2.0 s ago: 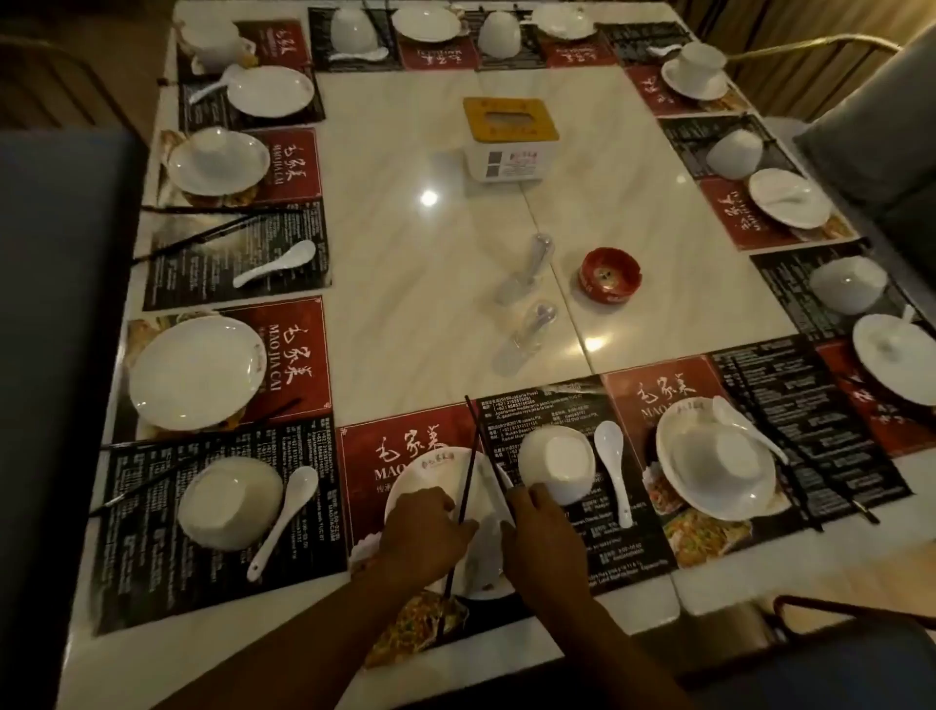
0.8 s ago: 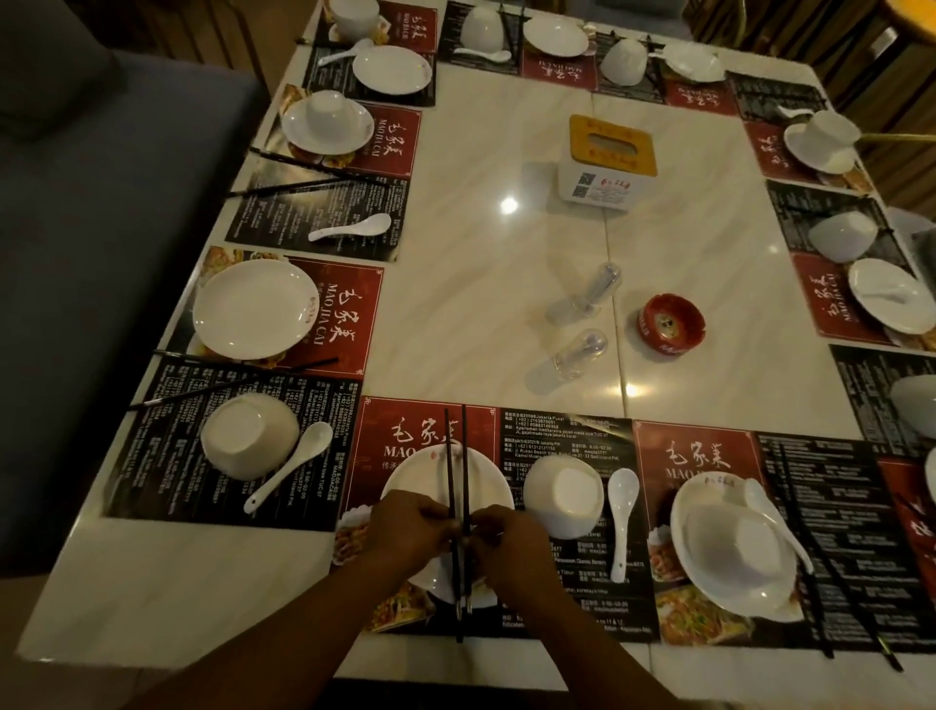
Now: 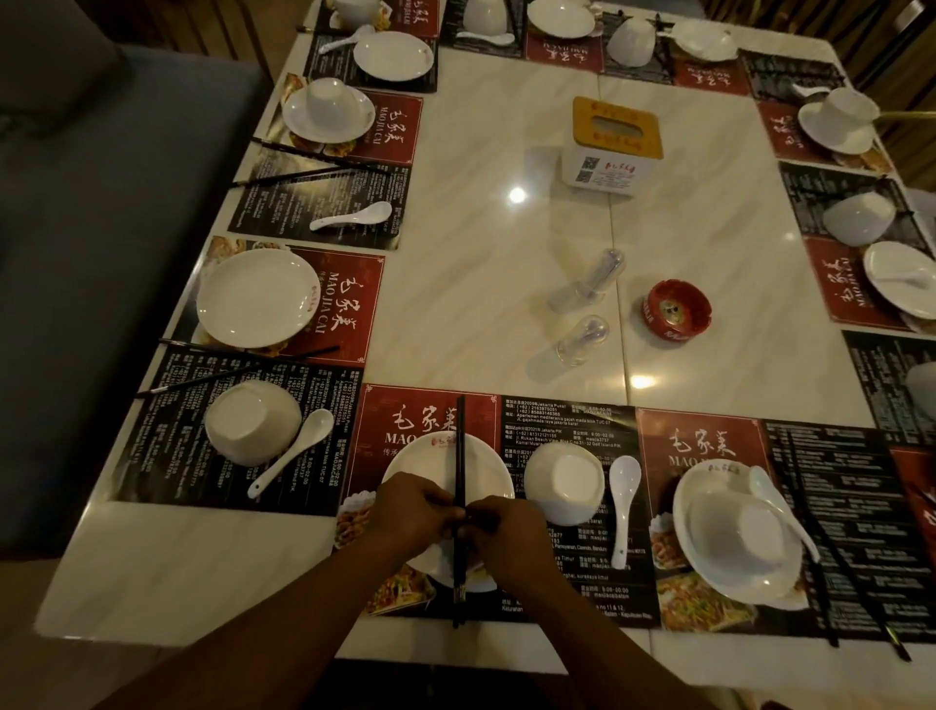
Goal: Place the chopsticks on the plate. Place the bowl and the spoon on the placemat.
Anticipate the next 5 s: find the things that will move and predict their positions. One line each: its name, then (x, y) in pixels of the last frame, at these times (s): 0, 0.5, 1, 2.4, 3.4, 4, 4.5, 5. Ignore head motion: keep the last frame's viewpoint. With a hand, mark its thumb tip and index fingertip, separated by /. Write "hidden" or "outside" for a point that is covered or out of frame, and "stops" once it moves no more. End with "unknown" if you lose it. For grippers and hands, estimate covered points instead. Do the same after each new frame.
black chopstick: (458, 512) (457, 510) (449, 509) (435, 518) stops
black chopstick: (462, 509) (461, 508) (453, 508) (440, 519) stops
white bowl: (563, 483) (563, 483) (563, 483) (563, 483) (560, 481) (572, 467) (556, 464) (550, 468)
left hand: (462, 515)/(454, 505) (462, 510)/(459, 505) (455, 511)/(452, 507) (371, 528)/(369, 499) (501, 498)/(510, 461) (540, 454)/(550, 435) (529, 449)/(526, 460) (526, 450)/(527, 461)
right hand: (469, 526)/(464, 514) (461, 524)/(456, 519) (455, 521)/(449, 515) (486, 551)/(489, 538) (549, 525)/(568, 442) (598, 436)/(585, 440) (592, 452)/(587, 446) (588, 460)/(583, 448)

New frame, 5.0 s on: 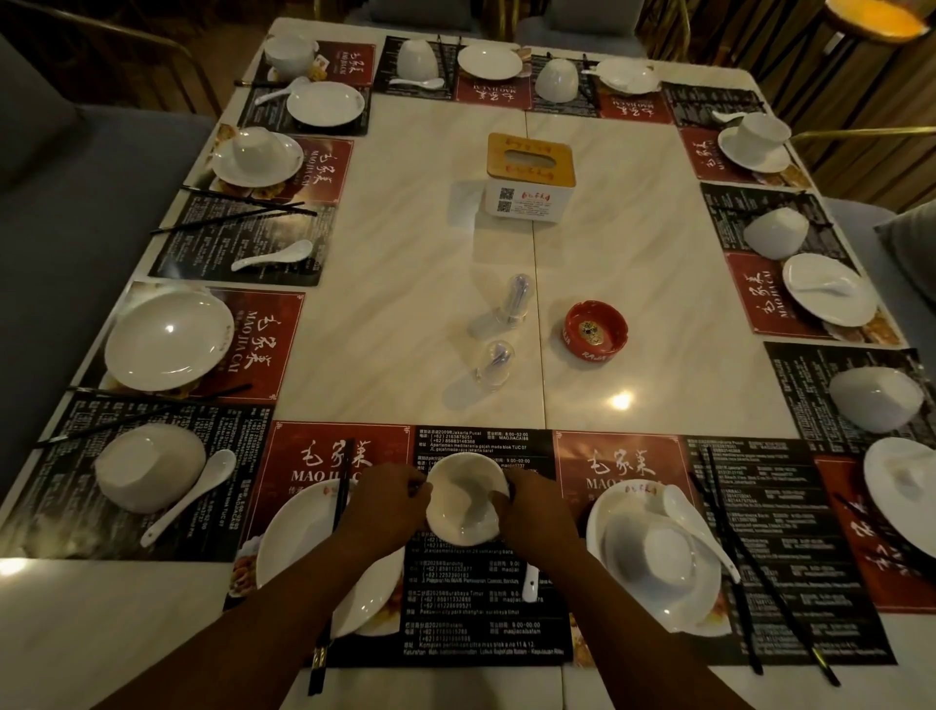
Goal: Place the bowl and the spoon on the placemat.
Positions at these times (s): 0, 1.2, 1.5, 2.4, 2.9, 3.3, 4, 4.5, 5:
white soup spoon: (531, 578) (473, 538) (468, 534) (475, 528) stops
white bowl: (651, 553) (651, 553) (651, 553) (651, 553) (651, 553) (651, 553) (671, 555) (659, 559) (794, 504)
left hand: (428, 481)/(431, 492) (351, 488)/(365, 472) (328, 486)/(328, 476) (302, 494)/(302, 472) (358, 486)/(365, 474) (493, 486)/(507, 475) (694, 585)/(667, 509) (676, 605)/(648, 503) (787, 495)/(774, 473)
right hand: (496, 488)/(494, 476) (473, 552)/(492, 551) (468, 544)/(490, 551) (497, 527)/(494, 502) (525, 528)/(526, 518) (732, 572)/(727, 563) (707, 576)/(694, 513) (674, 606)/(667, 511) (798, 541)/(806, 475)

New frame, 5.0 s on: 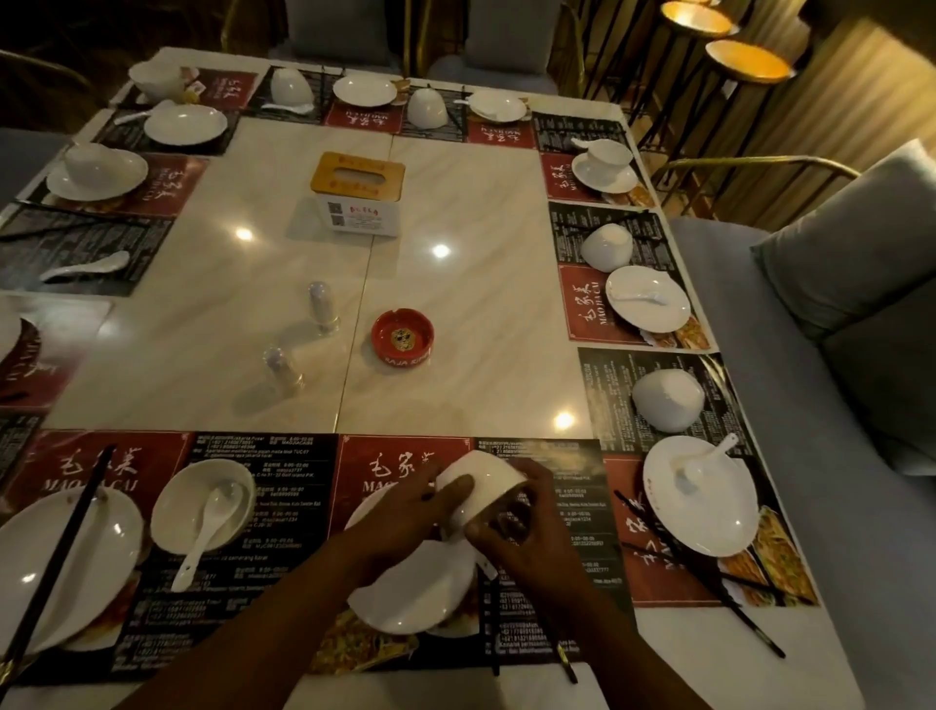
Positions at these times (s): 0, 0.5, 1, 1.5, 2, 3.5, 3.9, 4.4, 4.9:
white bowl: (480, 492) (571, 458) (570, 457) (581, 465) stops
white soup spoon: (480, 561) (480, 561) (480, 561) (451, 526) (449, 529) (586, 481) stops
left hand: (469, 483)/(476, 464) (500, 456)/(501, 455) (388, 486)/(386, 466) (387, 504)/(387, 485) (410, 508)/(410, 490) (409, 496)/(413, 479) (351, 526)/(361, 499) (345, 566)/(357, 529) (345, 563)/(351, 524)
right hand: (468, 527)/(506, 464) (528, 484)/(565, 415) (537, 491)/(562, 416) (477, 543)/(482, 536) (467, 570)/(475, 547) (607, 497)/(613, 498) (464, 549)/(471, 545) (449, 587)/(470, 541) (467, 572)/(478, 562)

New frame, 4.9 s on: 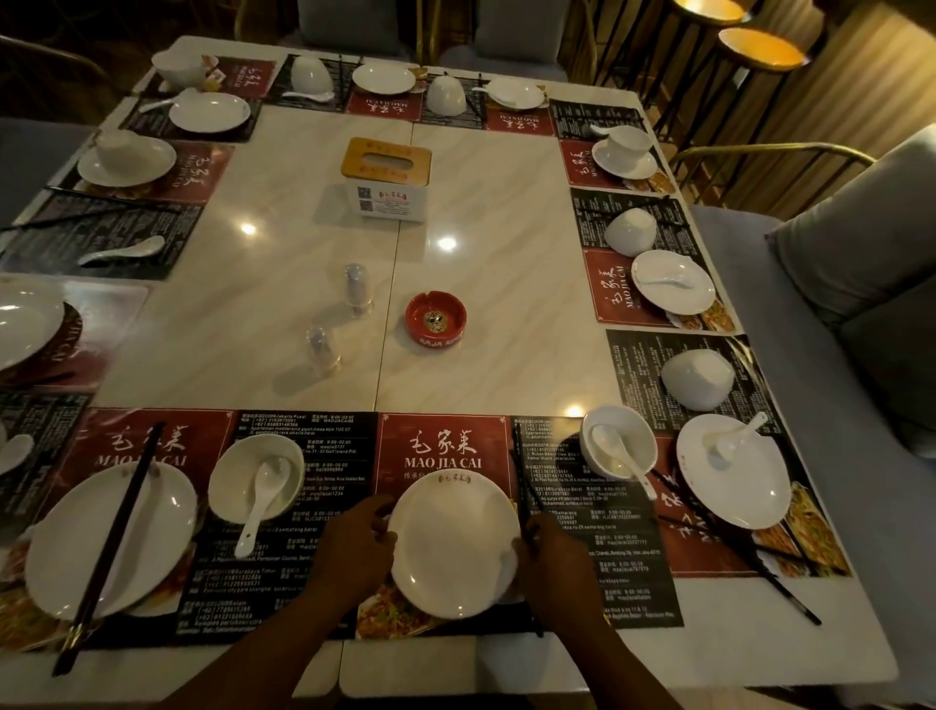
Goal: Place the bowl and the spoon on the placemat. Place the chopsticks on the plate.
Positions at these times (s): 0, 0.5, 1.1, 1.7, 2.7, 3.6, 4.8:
black chopstick: (526, 523) (532, 521) (445, 548) (444, 545) (451, 548) (451, 549) (463, 524)
black chopstick: (538, 502) (538, 502) (538, 502) (526, 550) (454, 549) (454, 548) (468, 525)
left hand: (393, 534)/(397, 498) (444, 512)/(445, 494) (448, 540)/(441, 525) (450, 541)/(441, 527) (454, 544)/(452, 538) (457, 542)/(455, 512) (537, 469)/(542, 459)
right hand: (512, 543)/(522, 534) (529, 540)/(536, 540) (474, 548)/(480, 544) (529, 545)/(527, 531) (465, 552)/(462, 533) (463, 563)/(450, 529) (666, 442)/(672, 427)

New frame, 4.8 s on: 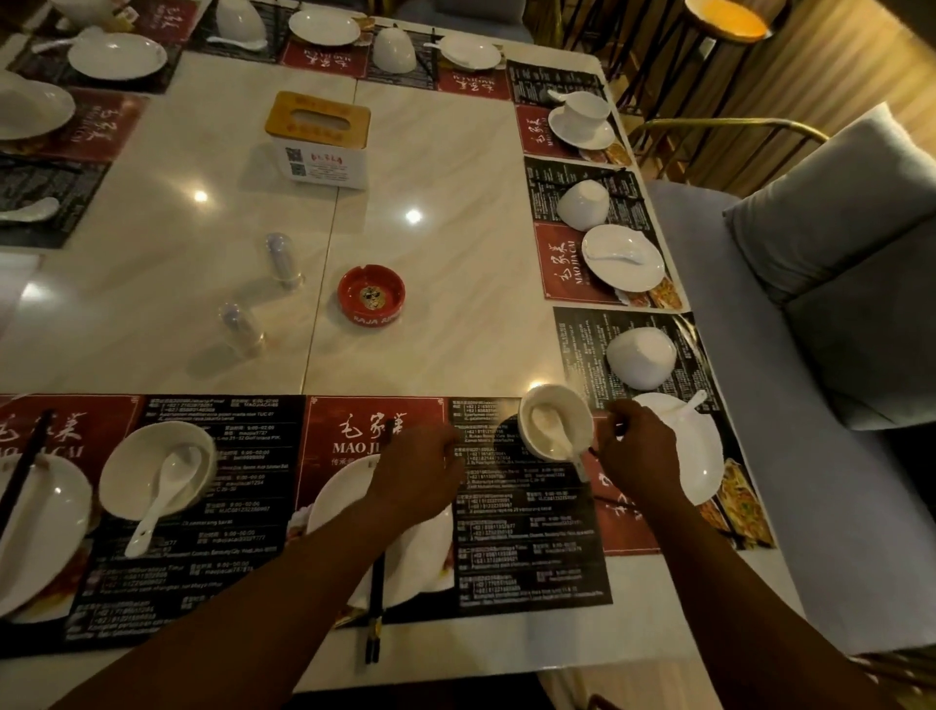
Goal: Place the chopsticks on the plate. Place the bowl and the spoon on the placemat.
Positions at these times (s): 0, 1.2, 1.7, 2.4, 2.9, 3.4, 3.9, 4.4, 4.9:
white bowl: (556, 422) (518, 466) stops
left hand: (465, 454)/(471, 444) (478, 492)/(490, 450) (485, 495)/(491, 455) (476, 499)/(487, 458) (469, 493)/(483, 454) (482, 443)/(490, 419) (627, 407)/(615, 397) (651, 434)/(640, 412) (635, 441)/(615, 416)
right hand: (600, 424)/(608, 408) (550, 464)/(544, 448) (547, 469)/(539, 451) (544, 466)/(537, 449) (546, 466)/(540, 448) (597, 463)/(589, 450) (716, 420)/(705, 414) (672, 383)/(637, 326) (662, 367)/(625, 317)

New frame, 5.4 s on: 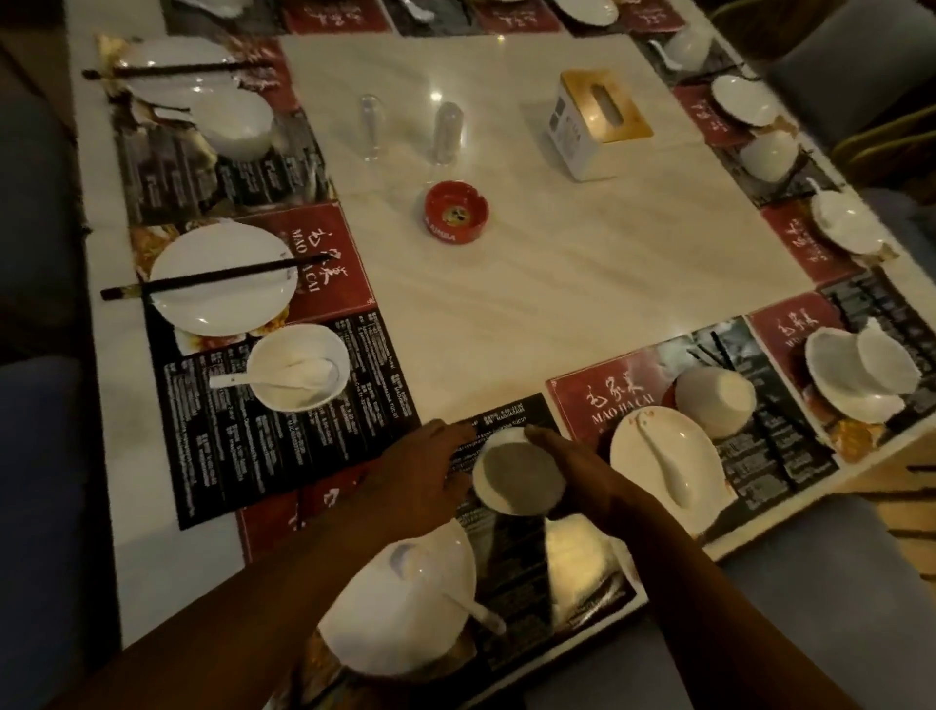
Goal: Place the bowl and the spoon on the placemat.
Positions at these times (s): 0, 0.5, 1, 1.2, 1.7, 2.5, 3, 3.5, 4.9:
white soup spoon: (446, 589) (446, 589) (446, 589) (446, 589) (446, 589) (446, 589) (428, 561) (520, 471) (525, 494)
left hand: (470, 471)/(473, 423) (491, 459)/(493, 421) (487, 462)/(486, 423) (487, 463)/(485, 421) (488, 465)/(485, 424) (363, 497)/(364, 472) (296, 569)/(309, 568) (367, 519)/(370, 494) (214, 612)/(221, 586)
right hand: (529, 426)/(523, 444) (536, 430)/(535, 433) (553, 451)/(542, 436) (553, 451)/(541, 435) (554, 451)/(541, 434) (544, 427)/(536, 426) (438, 604)/(432, 546) (523, 502)/(520, 484) (275, 679)/(271, 640)

